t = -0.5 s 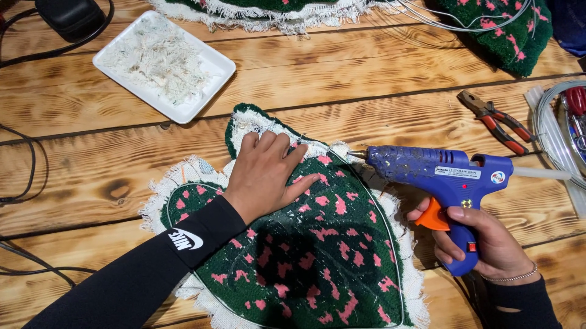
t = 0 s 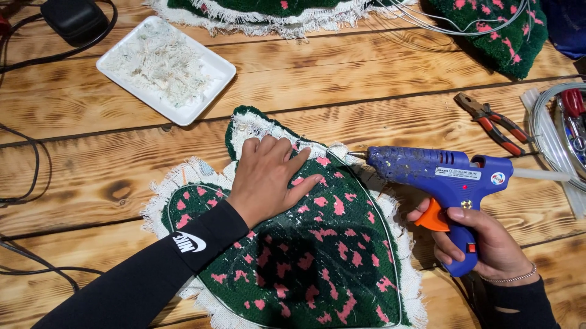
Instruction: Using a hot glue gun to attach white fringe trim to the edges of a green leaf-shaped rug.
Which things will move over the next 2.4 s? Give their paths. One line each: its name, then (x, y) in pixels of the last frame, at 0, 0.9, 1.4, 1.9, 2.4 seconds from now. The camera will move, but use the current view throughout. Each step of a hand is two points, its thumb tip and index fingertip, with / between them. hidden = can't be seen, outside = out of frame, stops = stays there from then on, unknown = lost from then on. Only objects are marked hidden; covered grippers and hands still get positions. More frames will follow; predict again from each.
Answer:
left hand: (317, 179)/(306, 152) (318, 175)/(308, 150) (312, 175)/(304, 149) (319, 153)/(317, 136) (339, 144)/(331, 139)
right hand: (454, 208)/(425, 207) (454, 208)/(425, 207) (456, 208)/(427, 206) (442, 206)/(419, 203) (446, 207)/(423, 203)

